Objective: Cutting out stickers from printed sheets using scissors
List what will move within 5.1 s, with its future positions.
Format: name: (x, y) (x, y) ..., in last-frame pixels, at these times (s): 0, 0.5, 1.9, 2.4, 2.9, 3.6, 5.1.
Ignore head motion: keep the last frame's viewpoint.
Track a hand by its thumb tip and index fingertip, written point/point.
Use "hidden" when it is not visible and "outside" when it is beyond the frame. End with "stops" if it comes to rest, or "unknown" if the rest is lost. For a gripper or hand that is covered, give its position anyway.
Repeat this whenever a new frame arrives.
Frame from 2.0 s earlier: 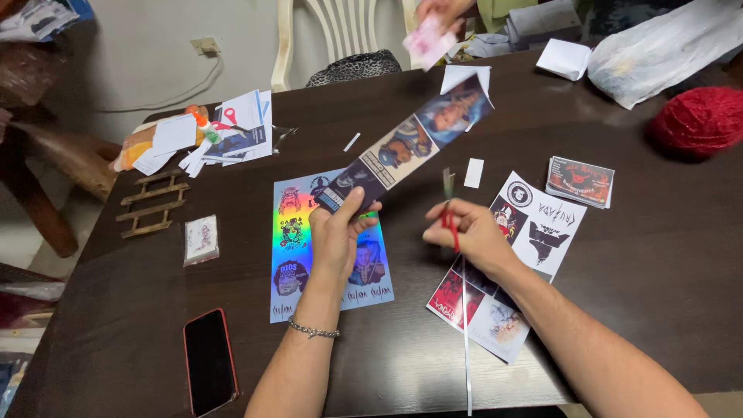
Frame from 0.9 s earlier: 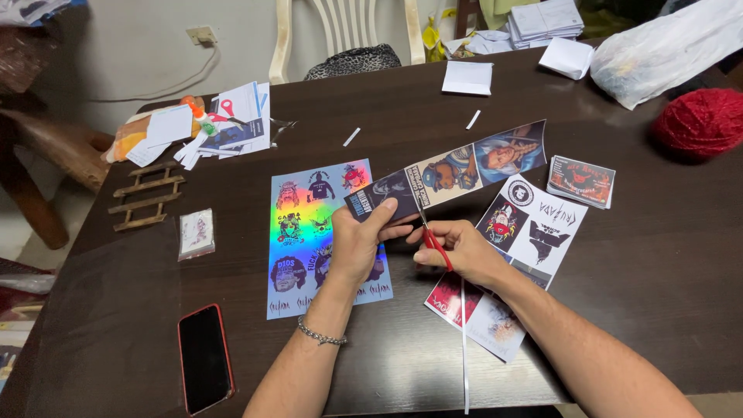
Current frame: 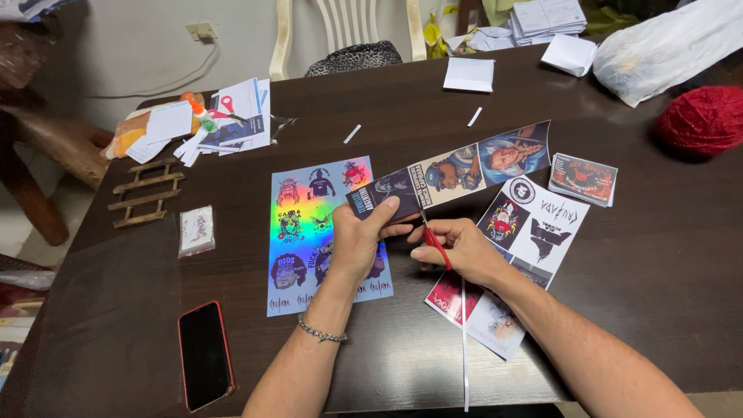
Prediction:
red-handled scissors: (431, 235) (430, 236) (427, 246) (427, 248) (427, 250) (430, 251) (433, 248)
printed sticker strip: (448, 174) (449, 175) (434, 184) (445, 194) (445, 194) (450, 200) (428, 169)
left hand: (397, 198)/(397, 199) (397, 198)/(399, 199) (393, 206)/(424, 176) (399, 226)/(429, 191) (400, 226)/(429, 191) (408, 235)/(437, 200) (389, 219)/(410, 173)
right hand: (414, 255)/(410, 241) (412, 255)/(409, 245) (411, 268)/(411, 263) (410, 274)/(407, 268) (409, 273)/(407, 268) (410, 273)/(409, 268) (422, 281)/(428, 282)

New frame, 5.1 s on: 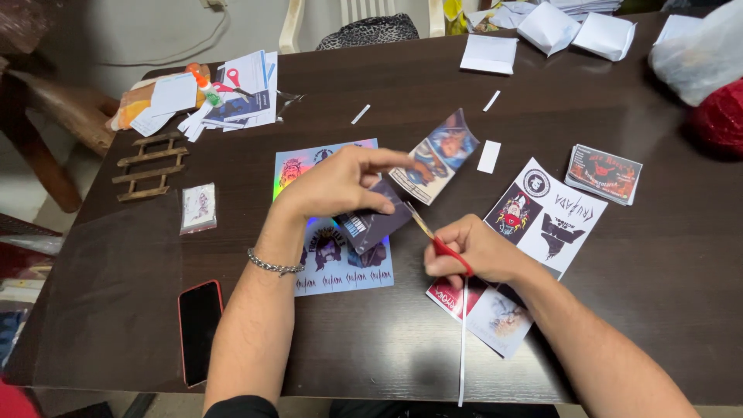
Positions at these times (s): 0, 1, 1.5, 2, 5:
red-handled scissors: (435, 240) (483, 190) (468, 193) (478, 185) (526, 149)
printed sticker strip: (435, 157) (436, 173) stops
dark sticker with blue and white lettering: (374, 221) (437, 208) (421, 186) (428, 199) (363, 184)
left hand: (391, 209)/(416, 161) (436, 231)/(423, 192) (415, 202)/(402, 184) (410, 205)/(397, 185) unknown
right hand: (422, 274)/(429, 275) (444, 196)/(462, 178) (435, 211)/(447, 192) (443, 201)/(454, 187) (496, 147)/(503, 151)

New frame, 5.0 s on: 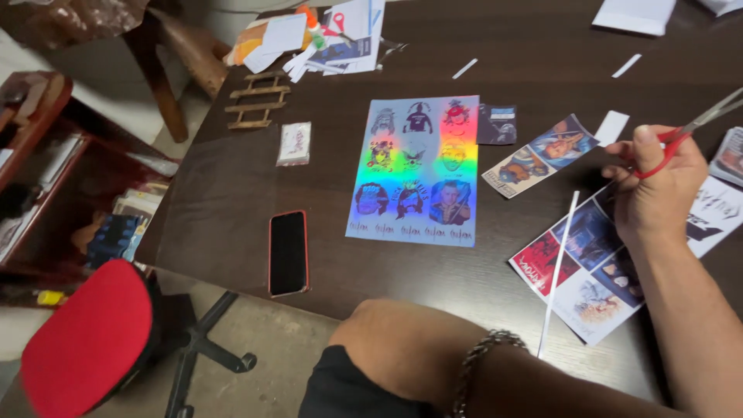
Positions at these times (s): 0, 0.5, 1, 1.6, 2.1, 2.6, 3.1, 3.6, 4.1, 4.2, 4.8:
red-handled scissors: (681, 135) (671, 142) (695, 150) (638, 144) (681, 162) (674, 163) (536, 214) (539, 213) (543, 210) stops
printed sticker strip: (540, 157) (540, 157) (540, 157) (484, 181) (551, 176) (512, 126) (521, 131) (533, 142) (542, 149) (541, 149) (549, 153)
right hand: (641, 127)/(646, 134) (633, 133)/(638, 139) (652, 142)/(659, 149) (593, 142)/(610, 129) (618, 161)/(674, 140) (622, 157)/(637, 141) (508, 233)/(508, 209) (512, 227)/(508, 207) (515, 226)/(512, 206) stops

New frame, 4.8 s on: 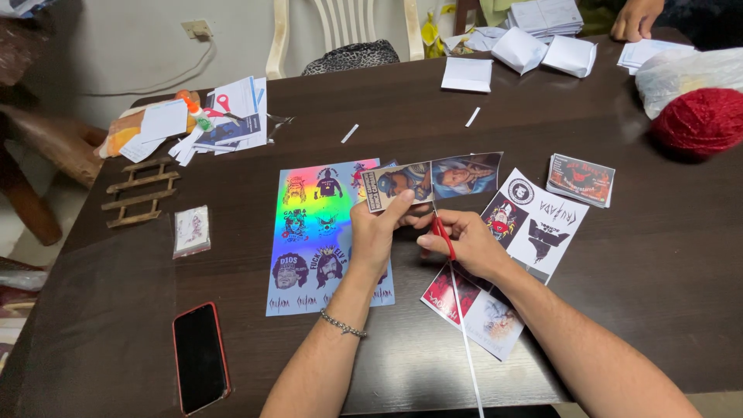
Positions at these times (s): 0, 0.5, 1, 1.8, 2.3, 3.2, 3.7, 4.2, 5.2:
red-handled scissors: (438, 224) (438, 224) (438, 224) (438, 225) (430, 228) (433, 236) stops
printed sticker strip: (432, 181) (429, 178) (431, 177) (431, 178) (417, 186) (423, 199) (423, 198) (425, 202) (426, 210)
left hand: (414, 191)/(413, 195) (410, 189)/(409, 192) (409, 190)/(406, 192) (412, 192)/(408, 194) (398, 183)/(401, 178) (416, 205)/(445, 187) (414, 206)/(443, 187) (416, 211)/(445, 191) (419, 214)/(445, 195)
right hand: (422, 241)/(416, 225) (420, 243)/(416, 228) (417, 245)/(414, 230) (417, 242)/(417, 232) (412, 251)/(412, 240) (416, 260)/(413, 248) (414, 257)/(412, 250) (414, 260)/(412, 251) (416, 257)/(417, 255)

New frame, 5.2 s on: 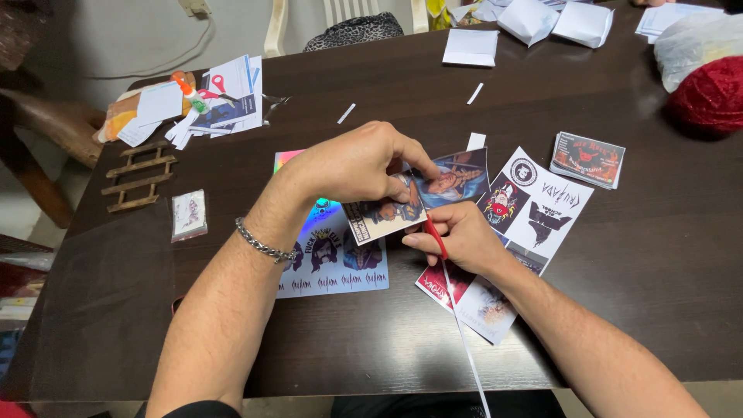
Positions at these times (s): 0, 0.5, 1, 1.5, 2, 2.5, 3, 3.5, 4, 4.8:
red-handled scissors: (430, 223) (428, 223) (477, 177) (452, 191) (434, 201) (421, 216) stops
blue portrait sticker: hidden hidden (421, 149) (409, 181) (361, 169) (374, 174) (375, 175) (374, 175) (371, 175) (371, 182)
cream cartoon sticker: hidden hidden (374, 225) (401, 253) stops
left hand: (407, 198)/(434, 177) (404, 201)/(431, 179) (383, 211)/(399, 165) (407, 197)/(394, 210) (390, 177)/(389, 176) (403, 177)/(403, 182) (406, 176)/(405, 184) (405, 174)/(403, 181) (374, 172)/(376, 183) (383, 181)/(386, 184)
right hand: (408, 242)/(409, 239) (406, 243)/(405, 237) (438, 192)/(444, 171) (422, 208)/(433, 186) (413, 224)/(413, 209) (400, 239)/(398, 229) (399, 237)/(401, 231) (400, 235)/(400, 232) (397, 239)/(399, 236) (395, 239)/(396, 237)

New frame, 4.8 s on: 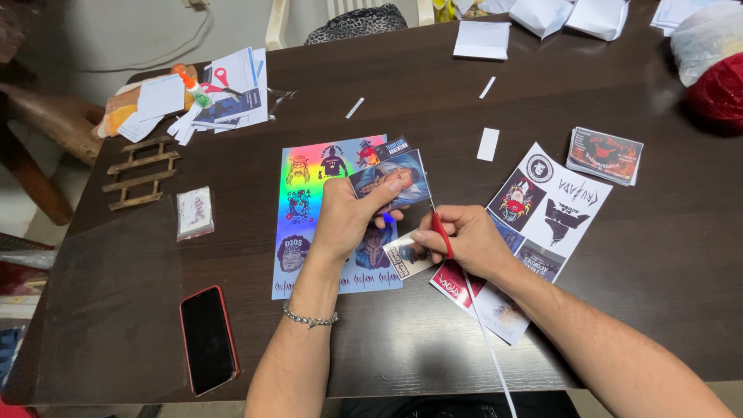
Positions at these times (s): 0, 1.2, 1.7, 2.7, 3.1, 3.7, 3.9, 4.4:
red-handled scissors: (437, 218) (439, 216) (443, 217) (454, 201) (471, 184) (501, 162) (501, 163) (552, 148)
blue portrait sticker: (390, 181) (397, 187) (405, 192) (406, 191) (414, 191) (445, 203) (444, 203) (366, 142)
left hand: (403, 180)/(405, 183) (410, 187)/(414, 188) (413, 195)/(417, 193) (420, 192)/(420, 200) (426, 190)/(423, 196) (428, 223)/(420, 229) (429, 224)/(420, 229) (359, 162)/(340, 159)
right hand: (412, 239)/(413, 237) (416, 234)/(421, 236) (412, 231)/(417, 233) (428, 215)/(431, 216) (437, 203)/(447, 183) (470, 176)/(478, 164) (469, 176)/(477, 164) (534, 137)/(528, 140)

